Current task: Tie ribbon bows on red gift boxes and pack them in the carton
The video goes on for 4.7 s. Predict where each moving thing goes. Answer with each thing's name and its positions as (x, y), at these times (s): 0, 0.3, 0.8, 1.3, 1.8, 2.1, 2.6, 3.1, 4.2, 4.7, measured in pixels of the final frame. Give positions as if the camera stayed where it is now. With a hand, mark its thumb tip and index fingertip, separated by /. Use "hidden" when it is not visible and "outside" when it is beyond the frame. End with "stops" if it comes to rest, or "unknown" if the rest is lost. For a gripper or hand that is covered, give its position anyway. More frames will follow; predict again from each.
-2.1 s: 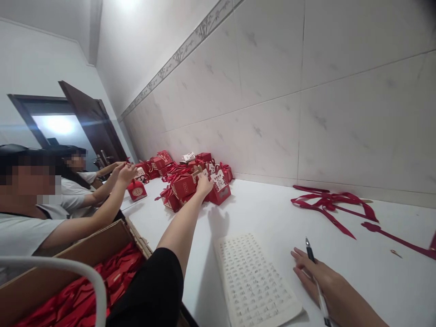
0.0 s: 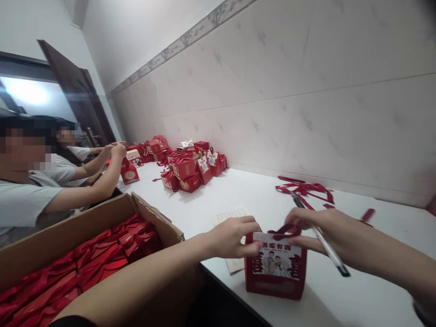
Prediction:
red gift box with wedding couple picture: (275, 265) (274, 261) (272, 258) (268, 258) (270, 260) (270, 260) (269, 263) (271, 261) (268, 258) (273, 264)
clear pen with black grip: hidden (303, 225) (291, 219) (298, 227) (296, 232) (297, 230) (300, 234) (297, 231) (293, 231) (294, 234)
left hand: (259, 244)/(260, 243) (258, 240)/(263, 226) (256, 227)/(267, 226) (255, 235)/(276, 226) (261, 239)/(278, 229) (261, 239)/(278, 232) (262, 241)/(278, 231) (259, 238)/(278, 230) (262, 235)/(276, 229) (268, 242)/(276, 236)

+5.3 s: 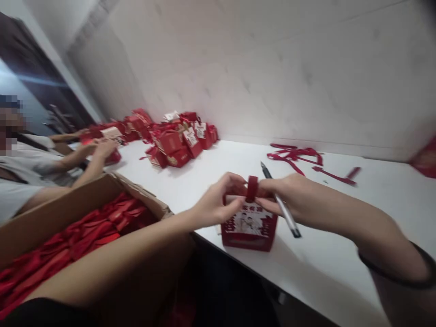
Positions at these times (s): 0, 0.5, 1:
left hand: (246, 202)/(248, 188) (245, 199)/(246, 202) (239, 207)/(240, 201)
right hand: (257, 203)/(259, 211) (260, 202)/(261, 206) (257, 198)/(258, 202)

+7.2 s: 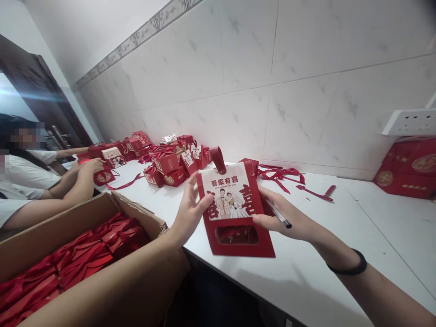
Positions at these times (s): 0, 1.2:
red gift box with wedding couple picture: (235, 209) (244, 249)
left hand: (212, 196)/(205, 178) (234, 226)/(243, 220)
right hand: (247, 217)/(236, 192) (255, 227)/(246, 205)

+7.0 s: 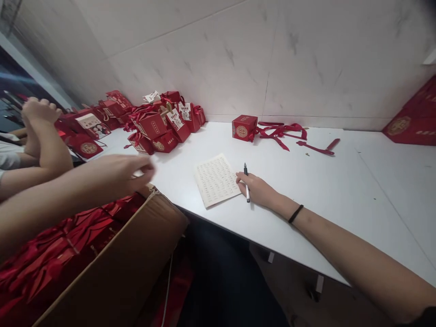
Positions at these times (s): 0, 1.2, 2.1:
clear pen with black grip: (247, 183) (263, 172) (264, 170)
left hand: (168, 172)/(170, 171) (241, 186)/(238, 177) (241, 186)/(238, 177)
right hand: (240, 183)/(236, 180) (241, 181)/(251, 185) (244, 180)/(255, 182)

